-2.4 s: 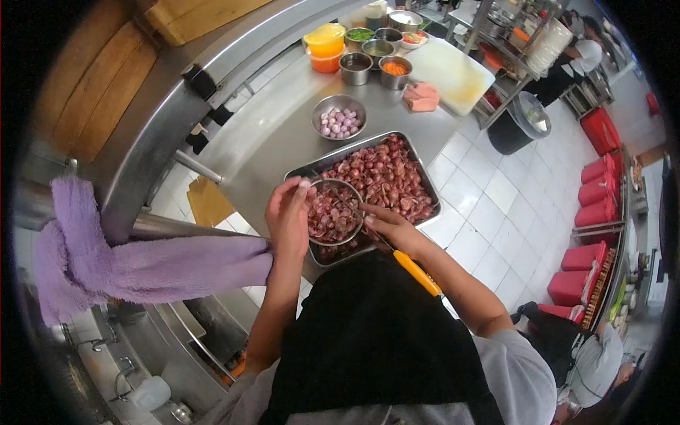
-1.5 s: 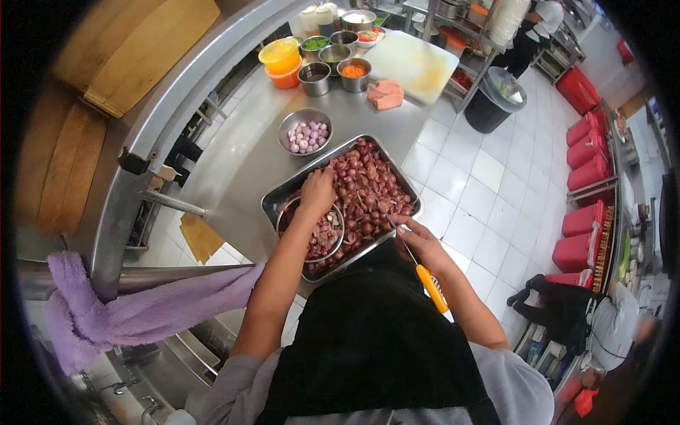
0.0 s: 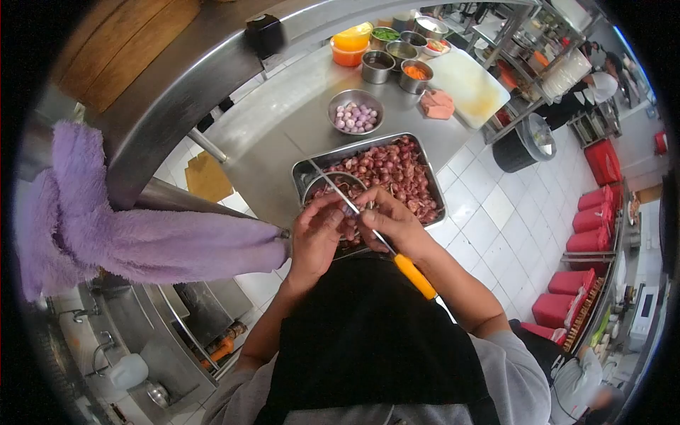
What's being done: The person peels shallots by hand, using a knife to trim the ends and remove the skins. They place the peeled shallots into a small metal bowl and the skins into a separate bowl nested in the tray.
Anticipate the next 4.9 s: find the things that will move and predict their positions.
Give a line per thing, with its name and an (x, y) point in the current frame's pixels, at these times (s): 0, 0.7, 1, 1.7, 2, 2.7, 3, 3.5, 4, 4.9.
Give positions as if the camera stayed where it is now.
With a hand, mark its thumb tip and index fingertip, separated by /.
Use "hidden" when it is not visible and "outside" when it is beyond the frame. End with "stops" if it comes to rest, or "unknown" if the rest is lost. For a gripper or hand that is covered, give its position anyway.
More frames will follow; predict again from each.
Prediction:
knife with orange handle: (367, 223) (370, 221) (356, 231) (348, 227) (356, 223) (367, 222) (350, 233) (351, 233) (361, 226) (344, 238)
shallot: (346, 209) (331, 207) (326, 214) (336, 217) (341, 218) (334, 211) stops
left hand: (339, 213)/(339, 195) (325, 212)/(326, 197) (327, 211)/(326, 197) (332, 219)/(329, 205) (342, 221)/(343, 208) (329, 216)/(329, 202) (326, 220)/(325, 202) (325, 222)/(326, 206) (327, 216)/(328, 201) (321, 218)/(325, 204)
right hand: (367, 215)/(360, 209) (365, 211)/(368, 205) (355, 232)/(350, 202) (349, 235)/(348, 208) (357, 224)/(358, 211) (365, 218)/(363, 202) (353, 247)/(345, 209) (353, 245)/(344, 213) (366, 220)/(345, 212) (350, 253)/(343, 213)

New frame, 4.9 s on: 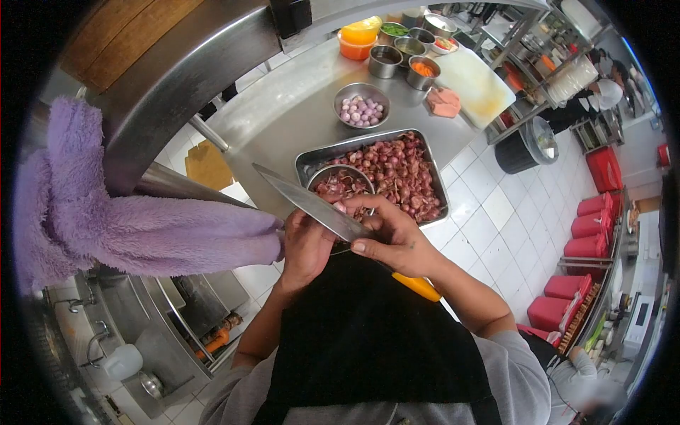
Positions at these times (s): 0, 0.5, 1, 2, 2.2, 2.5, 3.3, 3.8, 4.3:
knife with orange handle: (351, 232) (368, 221) (368, 217) (355, 230) (357, 226) (373, 218) (365, 222) stops
shallot: (339, 208) (345, 207) (347, 203) (339, 205) (333, 211) (338, 202) (344, 196) (348, 193) (350, 195)
left hand: (327, 210)/(331, 197) (332, 214)/(339, 200) (338, 210)/(337, 197) (341, 217)/(330, 195) (341, 217)/(333, 195) (333, 208)/(335, 191) (342, 211)/(338, 191) (338, 197)/(340, 181) (349, 207)/(342, 188)
right hand: (356, 248)/(350, 206) (375, 222)/(355, 207) (374, 210)/(355, 201) (360, 245)/(350, 206) (359, 239)/(349, 204) (375, 211)/(357, 194) (368, 237)/(360, 198) (374, 234)/(368, 190) (370, 240)/(362, 197)

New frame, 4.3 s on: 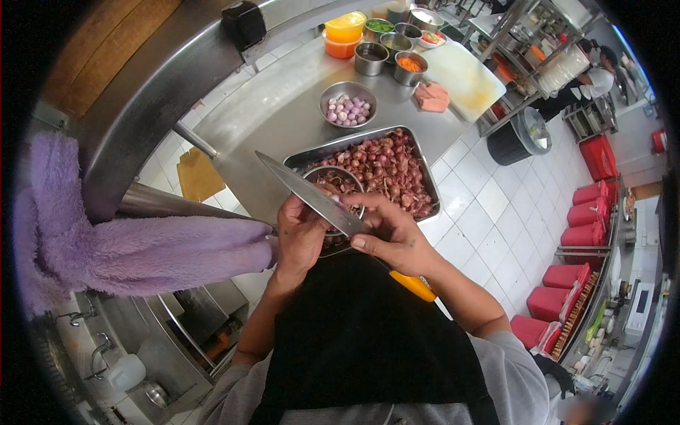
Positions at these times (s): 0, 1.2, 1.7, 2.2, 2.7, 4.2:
knife with orange handle: (350, 226) (346, 230) (363, 221) (358, 222) (349, 227) (378, 207)
shallot: (335, 200) (333, 206) (336, 206) (328, 205) stops
left hand: (334, 212)/(327, 193) (327, 215)/(326, 196) (329, 212)/(327, 192) (328, 215)/(323, 195) (330, 218)/(324, 198) (318, 214)/(322, 196)
right hand: (357, 244)/(347, 201) (353, 250)/(343, 200) (372, 224)/(347, 202) (362, 233)/(353, 191) (355, 243)/(341, 203) (383, 203)/(360, 184)

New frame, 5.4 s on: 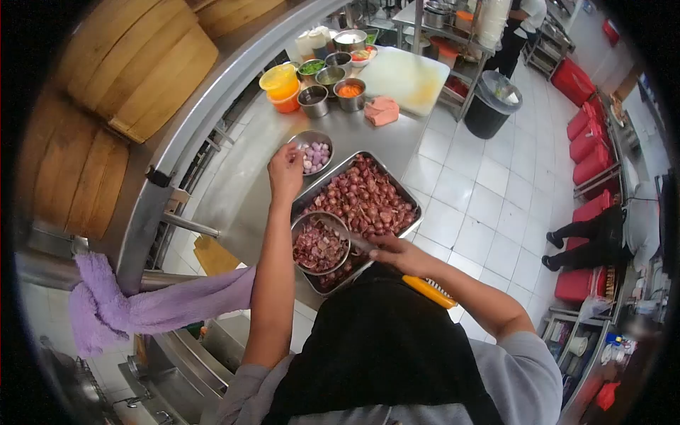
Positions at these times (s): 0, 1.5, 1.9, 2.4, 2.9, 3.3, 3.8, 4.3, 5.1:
knife with orange handle: (382, 261) (354, 241) (338, 232) (310, 258) (306, 261) (309, 259) (319, 248) (318, 255) (306, 258)
shallot: hidden (326, 244) (282, 252) (290, 254) (298, 256) (305, 257) (302, 250) (291, 250) hidden
left hand: (300, 152)/(295, 145) (319, 252)/(320, 247) (280, 261)/(275, 250) (284, 252)/(284, 239) (291, 259)/(288, 245) (301, 258)/(297, 244) (298, 255)/(296, 241) (289, 253)/(285, 241) (292, 257)/(294, 244)
right hand: (372, 254)/(370, 241) (331, 231)/(324, 222) (326, 236)/(321, 222) (312, 275)/(300, 240) (311, 276)/(298, 240) (310, 267)/(308, 247) (316, 243)/(312, 244) (315, 259)/(308, 232) (308, 271)/(308, 243)

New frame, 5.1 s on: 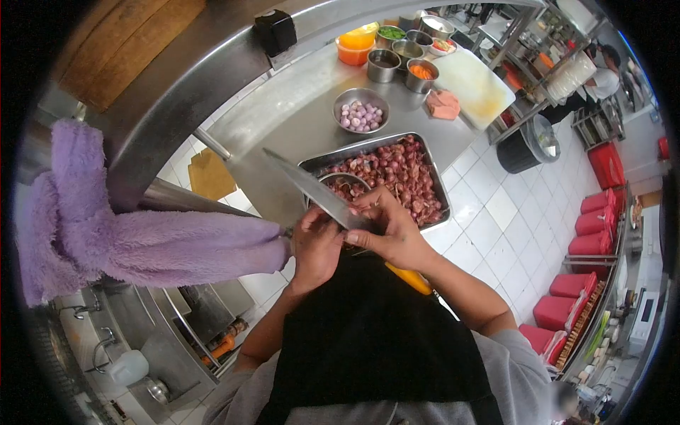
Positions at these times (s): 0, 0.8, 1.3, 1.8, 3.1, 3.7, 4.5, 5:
knife with orange handle: (352, 222) (372, 225) (354, 238) (351, 233) (367, 233) (368, 231) (361, 236) (357, 235)
right hand: (349, 237)/(359, 207) (367, 219)/(366, 205) (356, 256)/(350, 206) (354, 253)/(353, 215) (371, 241)/(350, 208) (376, 236)/(352, 210) (366, 246)/(349, 205) (364, 247)/(347, 203)

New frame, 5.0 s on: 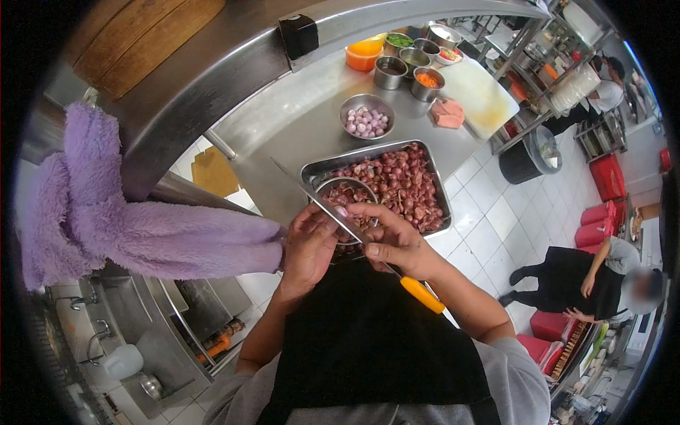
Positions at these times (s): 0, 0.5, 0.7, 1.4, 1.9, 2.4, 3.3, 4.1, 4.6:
knife with orange handle: (361, 238) (371, 230) (366, 236) (358, 239) (357, 240) (383, 222) (429, 257) (432, 262) (373, 233)
shallot: (340, 212) (338, 215) (337, 216) (340, 217) (339, 214) (331, 215) (354, 125) hidden hidden
shallot: hidden hidden hidden hidden hidden hidden hidden (374, 167) (342, 217)
left hand: (330, 219)/(332, 202) (328, 220)/(335, 201) (331, 222)/(335, 203) (334, 222)/(331, 206) (332, 222)/(329, 206) (325, 216)/(328, 204) (359, 124)/(357, 121) (375, 167)/(376, 167) (350, 216)/(350, 198)
right hand: (368, 250)/(352, 206) (379, 232)/(355, 209) (374, 241)/(350, 210) (363, 254)/(349, 206) (365, 252)/(350, 207) (387, 221)/(362, 200) (421, 229)/(415, 219) (428, 233)/(421, 223) (374, 247)/(375, 204)

